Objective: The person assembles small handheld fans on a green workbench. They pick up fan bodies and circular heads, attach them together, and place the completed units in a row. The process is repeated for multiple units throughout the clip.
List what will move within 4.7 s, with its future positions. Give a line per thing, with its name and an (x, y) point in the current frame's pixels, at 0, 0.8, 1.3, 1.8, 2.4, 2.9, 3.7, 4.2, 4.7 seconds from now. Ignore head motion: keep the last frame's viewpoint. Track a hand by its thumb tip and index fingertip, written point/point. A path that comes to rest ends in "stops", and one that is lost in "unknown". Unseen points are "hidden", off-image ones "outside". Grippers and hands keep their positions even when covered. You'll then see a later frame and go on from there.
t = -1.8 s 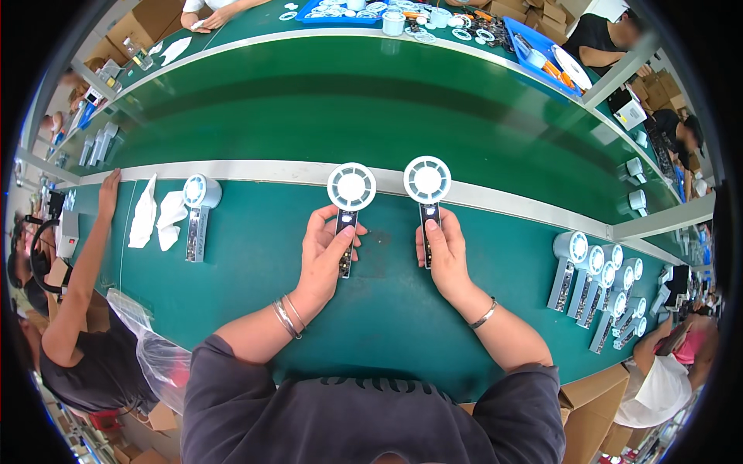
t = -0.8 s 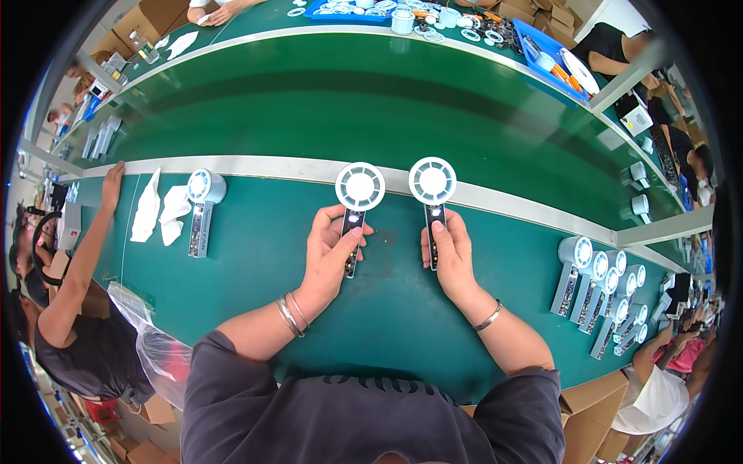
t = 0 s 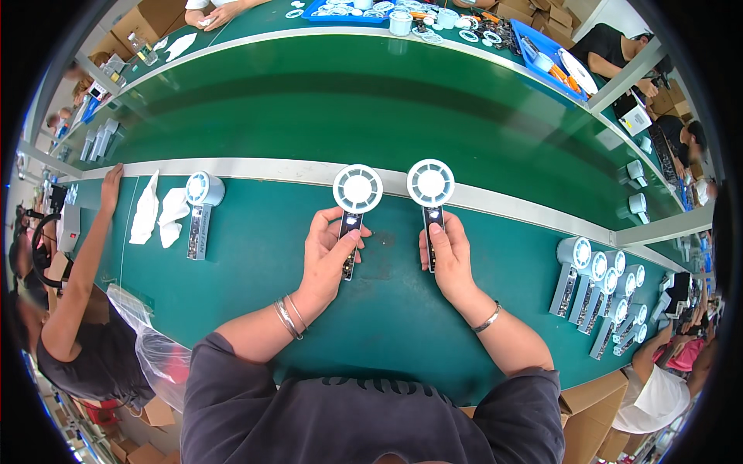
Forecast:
light blue handheld fan: (354, 212) (353, 212) (353, 212) (352, 212) (353, 212) (353, 212) (360, 223) (314, 298) (309, 326)
light blue handheld fan: (432, 208) (430, 207) (432, 208) (431, 207) (430, 207) (431, 207) (471, 213) (454, 310) (454, 322)
right hand: (434, 225)/(426, 219) (433, 225)/(425, 219) (434, 225)/(426, 218) (433, 225)/(426, 219) (433, 225)/(425, 219) (434, 225)/(426, 219) (446, 239)/(453, 222) (463, 340)/(467, 315) (456, 355)/(461, 335)

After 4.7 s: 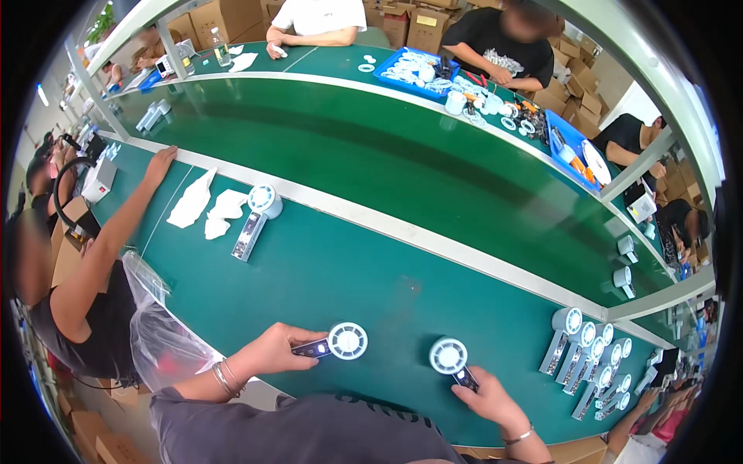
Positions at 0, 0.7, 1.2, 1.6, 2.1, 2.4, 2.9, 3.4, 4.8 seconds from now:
light blue handheld fan: (331, 345) (216, 384) (377, 306) (376, 265) (248, 370) (274, 356) (225, 385) (272, 292) (359, 314)
light blue handheld fan: (456, 365) outside (476, 333) (632, 313) (599, 455) (607, 437) (617, 443) (644, 371) (467, 332)
left hand: (313, 366)/(325, 340) (295, 390)/(267, 346) (362, 323)/(365, 294) (391, 300)/(356, 252) (376, 307)/(340, 253) (335, 365)/(296, 338) (265, 407)/(204, 350) (297, 339)/(274, 300) (342, 339)/(349, 308)
right hand: (454, 394)/(460, 379) (579, 422)/(610, 380) (470, 359)/(476, 362) (565, 453)/(607, 421) outside/(620, 419) (596, 422)/(620, 371) (590, 451)/(630, 413) (613, 369)/(633, 333) (462, 360)/(463, 357)

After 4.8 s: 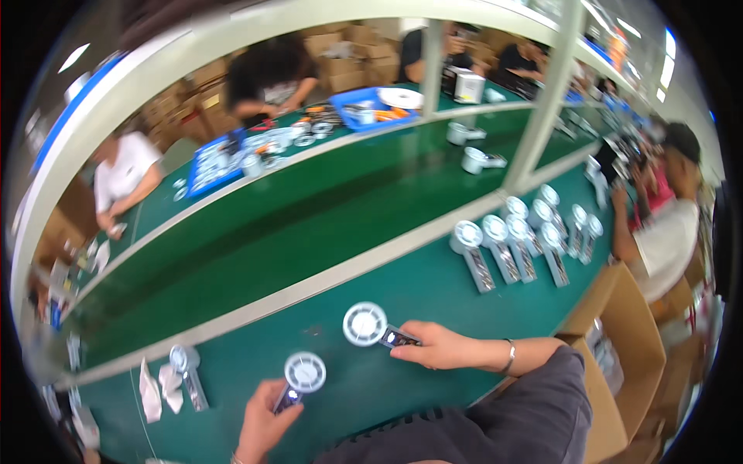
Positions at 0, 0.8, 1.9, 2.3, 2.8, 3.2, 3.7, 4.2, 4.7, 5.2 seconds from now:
light blue handheld fan: (297, 384) (201, 451) (250, 280) (259, 269) (261, 264) (254, 242) (251, 234) (224, 246) stops
light blue handheld fan: (381, 332) (558, 281) (361, 212) (354, 214) (345, 214) (321, 205) (318, 194) (294, 206) stops
light blue handheld fan: (189, 374) (189, 374) (189, 374) (189, 374) (189, 374) (189, 374) (189, 374) (193, 368) (307, 307) (340, 335)
left hand: (302, 409)/(287, 385) (225, 451)/(171, 438) (245, 307)/(227, 288) (249, 293)/(242, 274) (253, 285)/(249, 271) (260, 253)/(250, 249) (248, 248)/(232, 245) (191, 353)/(172, 339) (295, 302)/(271, 284) (318, 318)/(326, 312)
right hand: (394, 354)/(400, 349) (547, 373)/(533, 311) (347, 253)/(334, 241) (338, 244)/(328, 236) (330, 241)/(325, 235) (310, 227)/(318, 225) (310, 211)/(321, 203) (305, 339)/(303, 326) (304, 349)/(306, 311) (350, 358)/(352, 334)

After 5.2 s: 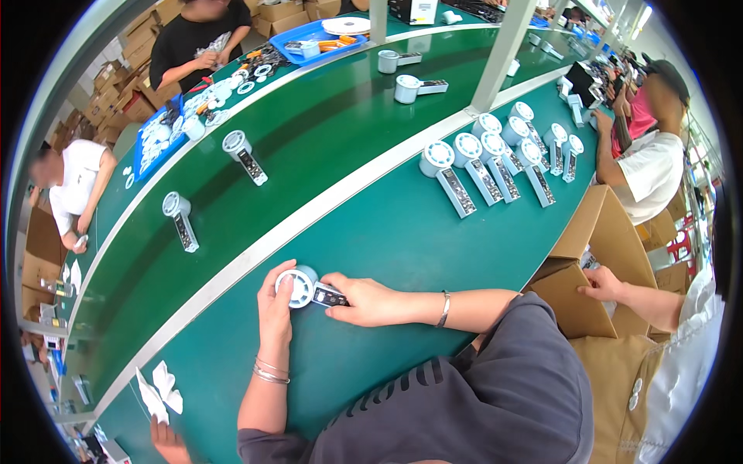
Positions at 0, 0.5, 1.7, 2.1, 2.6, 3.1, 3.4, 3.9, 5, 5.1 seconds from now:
light blue handheld fan: (311, 291) (347, 286) (496, 164) (453, 254) (619, 280) (562, 203) (594, 206) (301, 231) (521, 137) (580, 253)
left hand: (286, 275)/(294, 266) (266, 267)/(283, 262) (292, 266)/(296, 259) (295, 266)/(300, 260) (305, 258)/(309, 251) (305, 258)/(307, 252) (303, 259)/(306, 254) (298, 261)/(303, 256) (281, 255)/(292, 253) (286, 256)/(295, 253)
right hand: (330, 312)/(328, 283) (365, 300)/(362, 276) (482, 195)/(482, 197) (432, 318)/(423, 282) (548, 344)/(565, 302) (520, 298)/(503, 178) (560, 330)/(575, 249) (331, 280)/(320, 250) (504, 241)/(467, 162) (542, 278)/(535, 196)

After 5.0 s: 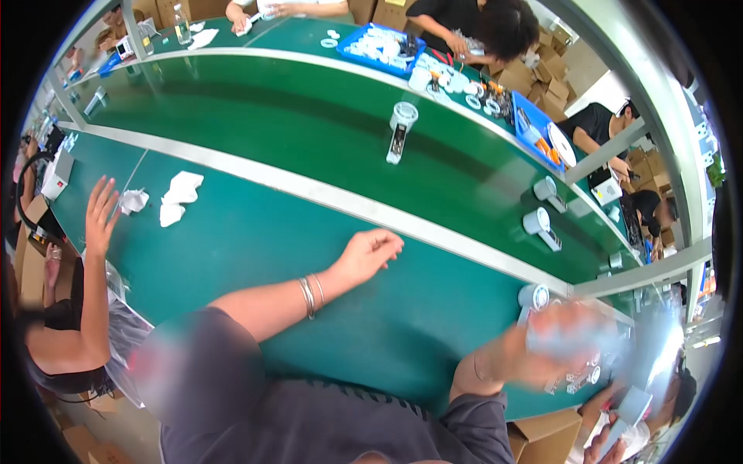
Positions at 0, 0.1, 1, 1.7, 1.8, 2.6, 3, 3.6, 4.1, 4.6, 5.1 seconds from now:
light blue handheld fan: (615, 345) (571, 425) (587, 447) (621, 408) (641, 362) (582, 207) (479, 164) (440, 131) (408, 132) stops
light blue handheld fan: (541, 227) (541, 227) (541, 227) (541, 227) (541, 227) (541, 227) (541, 227) (541, 227) (541, 227) (518, 218) (408, 237)
light blue handheld fan: (549, 193) (549, 193) (549, 193) (549, 193) (549, 193) (549, 193) (549, 193) (549, 193) (549, 193) (549, 193) (531, 179)
left hand: (394, 236)/(398, 242) (397, 240)/(400, 246) (398, 253)/(401, 255) (398, 252)/(401, 254) (399, 253)/(400, 254) (394, 254)/(397, 254) (395, 253)/(397, 254) (394, 254)/(396, 254) (386, 255)/(390, 254) (394, 253)/(398, 251) (367, 253)/(368, 252)
right hand: (585, 382)/(605, 335) (570, 415)/(603, 375) outside/(614, 433) (589, 430)/(634, 381) (592, 427)/(628, 382) (566, 240)/(554, 219) (482, 182)/(468, 175) (425, 143)/(433, 145) (463, 148)/(464, 142) (494, 229)/(496, 231) (522, 177)/(527, 169)

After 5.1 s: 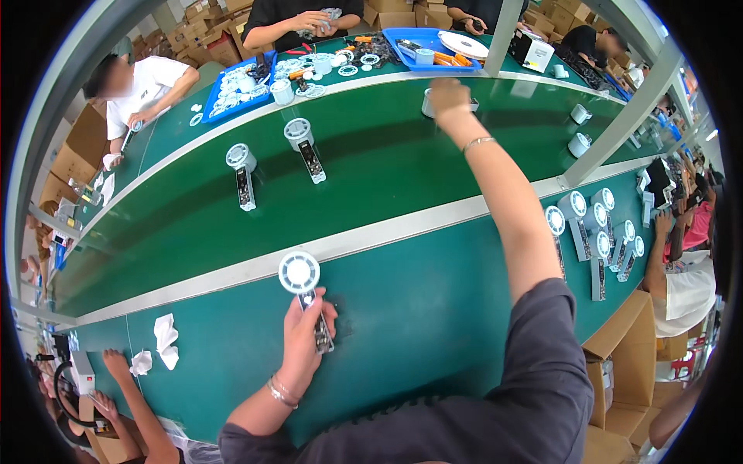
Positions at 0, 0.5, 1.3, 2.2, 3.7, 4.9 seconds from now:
light blue handheld fan: (305, 295) (298, 306) (270, 331) stops
light blue handheld fan: (441, 103) (445, 107) (358, 290) (364, 280) stops
left hand: (319, 300)/(323, 294) (324, 318)/(319, 305) (309, 314)/(312, 297) (317, 319)/(320, 300) stops
right hand: (433, 107)/(434, 95) (451, 118)/(457, 106) (371, 298)/(369, 276) (377, 292)/(374, 266) stops

